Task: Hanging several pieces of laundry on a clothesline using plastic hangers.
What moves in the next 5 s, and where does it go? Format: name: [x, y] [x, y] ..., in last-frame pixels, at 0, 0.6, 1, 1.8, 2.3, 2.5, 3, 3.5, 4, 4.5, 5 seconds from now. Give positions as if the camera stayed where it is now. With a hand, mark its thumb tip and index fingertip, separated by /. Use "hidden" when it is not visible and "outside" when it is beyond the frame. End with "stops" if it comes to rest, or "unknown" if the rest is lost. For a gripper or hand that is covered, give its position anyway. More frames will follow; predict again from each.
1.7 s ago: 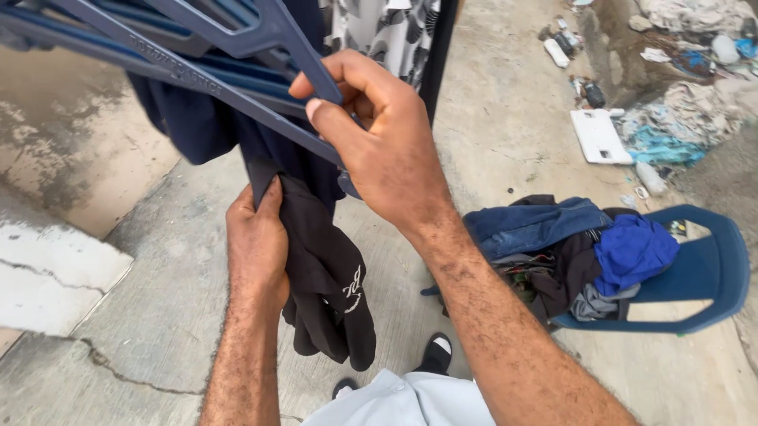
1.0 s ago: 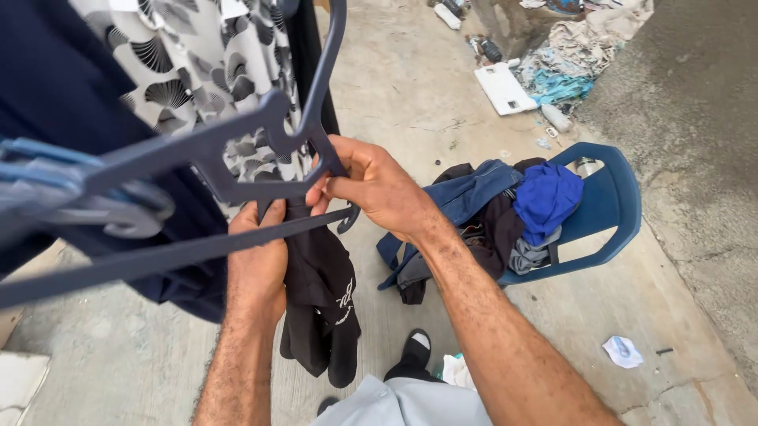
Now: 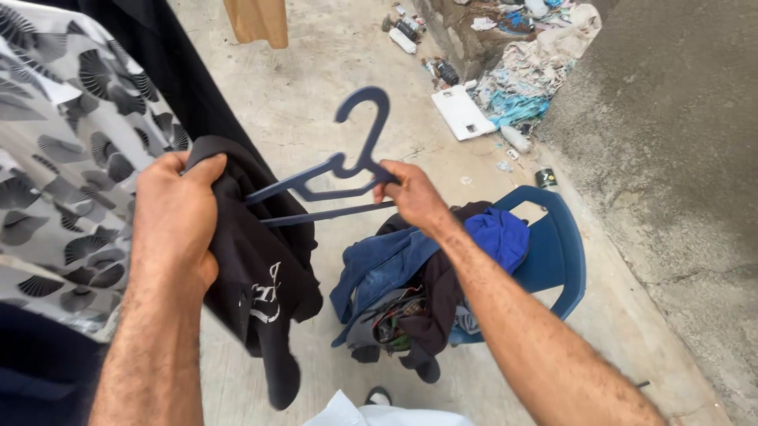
black shirt with white lettering: [261, 260] [257, 191] [283, 189] [306, 192] [292, 219] [311, 220] [322, 200] [329, 189] [337, 196] [324, 171] [333, 192]
navy plastic hanger: [332, 183] [365, 124] [347, 132] [355, 138] [372, 122] [379, 121] [365, 87] [353, 43] [315, 96] [321, 93] [326, 102]
left hand: [216, 153]/[221, 155] [188, 74]/[181, 68] [259, 70]/[254, 60] [317, 82]/[310, 73] [344, 126]/[342, 116] [356, 136]/[326, 123] [356, 118]/[339, 110] [337, 66]/[330, 77] [309, 127]/[291, 117] [297, 108]/[290, 102] [310, 102]/[306, 82]
right hand: [384, 191]/[378, 191] [425, 140]/[416, 139] [412, 137]/[398, 133] [407, 161]/[391, 163] [392, 155]/[382, 161] [399, 158]/[388, 158] [415, 146]/[482, 111] [394, 188]/[388, 181] [440, 93]/[433, 92] [358, 100]/[377, 57] [349, 123]/[364, 111]

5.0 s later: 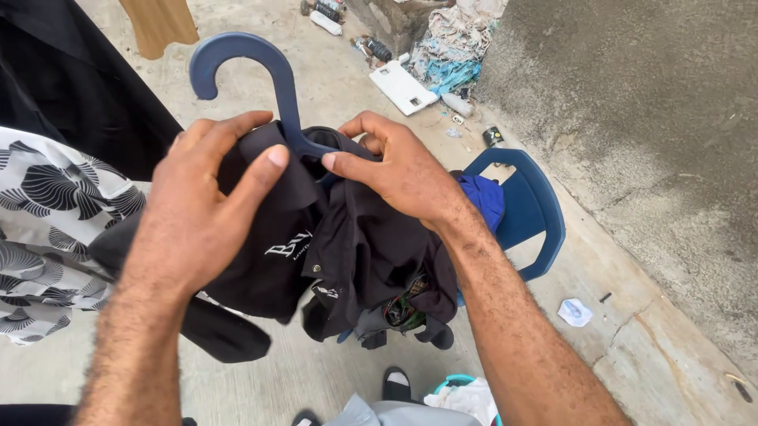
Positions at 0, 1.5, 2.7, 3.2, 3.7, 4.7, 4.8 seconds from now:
black shirt with white lettering: [326, 243] [292, 307] [267, 137] [277, 68] outside outside outside
navy plastic hanger: [296, 144] [247, 219] [218, 43] [233, 7] outside outside outside
left hand: [283, 155]/[267, 126] [185, 154]/[134, 114] [219, 31]/outside outside outside outside outside
right hand: [327, 162]/[336, 141] [273, 237]/[286, 232] [249, 103]/[250, 101] [256, 53]/[254, 45] outside outside outside

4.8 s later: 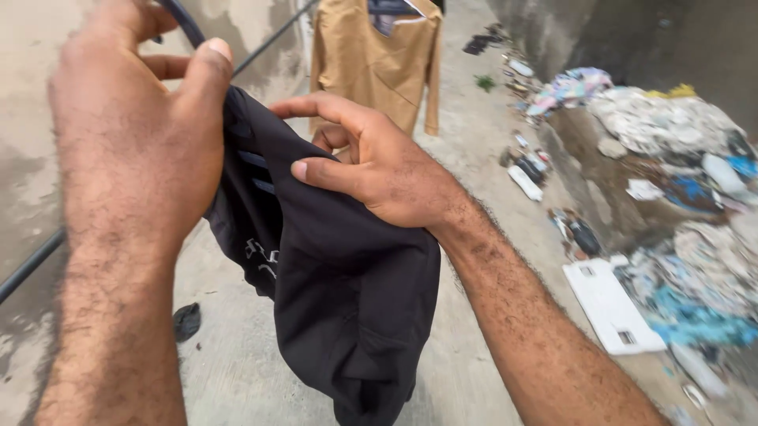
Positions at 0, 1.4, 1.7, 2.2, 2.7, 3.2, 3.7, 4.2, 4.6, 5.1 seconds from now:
black shirt with white lettering: [341, 266] [361, 191] [372, 170] [389, 148] [378, 136] [340, 80] stops
navy plastic hanger: [239, 130] [333, 95] [349, 69] [381, 52] [371, 45] [343, 33] stops
black drawstring trousers: outside outside outside outside outside outside outside outside [189, 352] [198, 341]
bright blue plastic hanger: outside outside outside outside outside outside outside outside [1, 373] [18, 333]
left hand: [214, 41]/[183, 9] [323, 88]/[297, 83] [337, 67]/[312, 53] [379, 54]/[354, 30] [374, 51]/[348, 27] [340, 55]/[322, 50] [279, 120]/[261, 123] [166, 210]/[136, 207] outside outside
right hand: [293, 167]/[269, 109] [378, 103]/[378, 98] [387, 76]/[391, 79] [412, 72]/[421, 72] [422, 62]/[422, 68] [378, 51]/[370, 60] [331, 106]/[324, 116] [245, 181]/[234, 193] [151, 261]/[130, 273] [85, 308]/[46, 277]

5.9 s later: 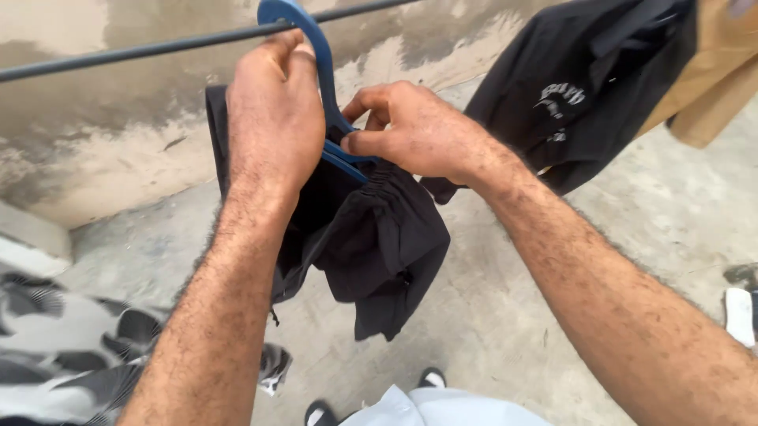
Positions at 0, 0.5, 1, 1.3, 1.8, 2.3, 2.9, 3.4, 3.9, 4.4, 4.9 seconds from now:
black drawstring trousers: [361, 237] [488, 201] [545, 170] [362, 174] stops
bright blue plastic hanger: [334, 130] [445, 91] [503, 68] [510, 62] stops
white shirt with black fan pattern: [71, 349] [71, 349] [71, 349] [71, 349] [71, 349] [71, 349] [70, 340] [143, 290] [258, 241] [366, 212] [430, 197]
slate blue plastic hanger: hidden hidden hidden hidden hidden outside outside outside [159, 70] [350, 60] [449, 54]
left hand: [302, 53]/[300, 36] [444, 50]/[436, 16] [508, 43]/[500, 26] [411, 39]/[406, 26] [164, 142]/[159, 127] outside outside outside [170, 67]/[162, 81] [367, 57]/[347, 67] [469, 56]/[444, 70]
right hand: [351, 144]/[349, 122] [462, 101]/[462, 88] [521, 80]/[525, 69] [475, 34]/[468, 43] [252, 147]/[251, 150] [31, 258]/[40, 243] outside [70, 273]/[82, 230] [211, 200]/[224, 171] [359, 128]/[365, 104] [454, 100]/[452, 101]

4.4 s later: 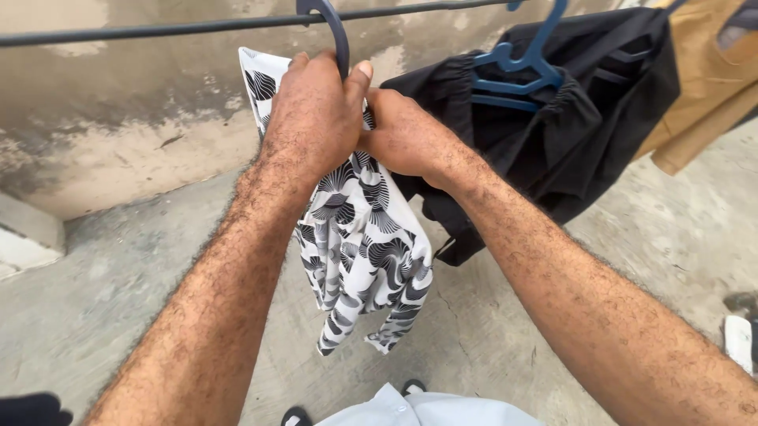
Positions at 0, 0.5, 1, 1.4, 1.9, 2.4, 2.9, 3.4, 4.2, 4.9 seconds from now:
white shirt with black fan pattern: [355, 219] [422, 206] [393, 195] stops
slate blue plastic hanger: [341, 65] [525, 51] [71, 224] stops
navy blue garment: [33, 411] [33, 411] [33, 411] [33, 411] [33, 411] outside outside outside outside outside
left hand: [358, 63]/[338, 72] [463, 66]/[438, 78] [378, 79]/[369, 66] [111, 113]/[116, 103] outside outside outside outside outside outside
right hand: [348, 135]/[356, 110] [447, 110]/[446, 111] [394, 76]/[393, 99] [154, 142]/[176, 159] outside outside outside outside outside outside

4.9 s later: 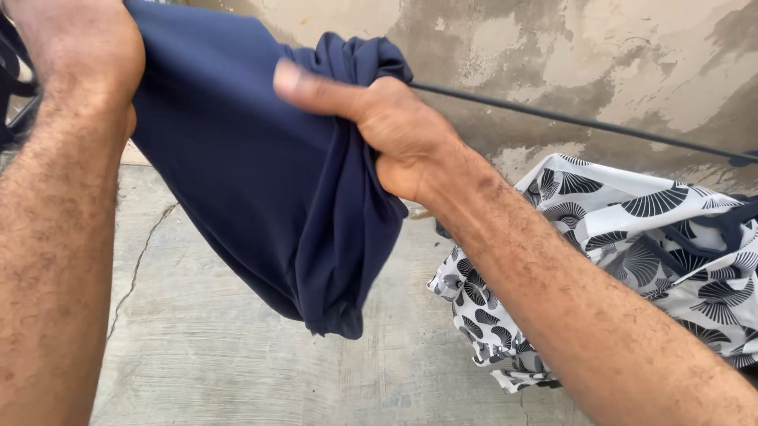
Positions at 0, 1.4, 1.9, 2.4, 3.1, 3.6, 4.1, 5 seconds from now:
navy blue garment: [284, 166] [377, 202] [370, 191] [368, 193] [382, 197] [379, 190] [390, 198] [458, 220]
bunch of blue plastic hangers: [14, 83] [23, 126] [197, 171] stops
left hand: [58, 14]/[34, 17] outside [280, 102]/[209, 100] [270, 109]/[251, 119] [307, 153]/[292, 154] [293, 145]/[285, 147] [308, 108]/[305, 100] [424, 290]/[426, 282]
right hand: [316, 55]/[287, 74] [462, 95]/[441, 107] [452, 114]/[428, 124] [447, 178]/[459, 213] [545, 23]/[512, 39] [479, 185]/[491, 172] [438, 241]/[480, 245] [488, 173]/[470, 157]

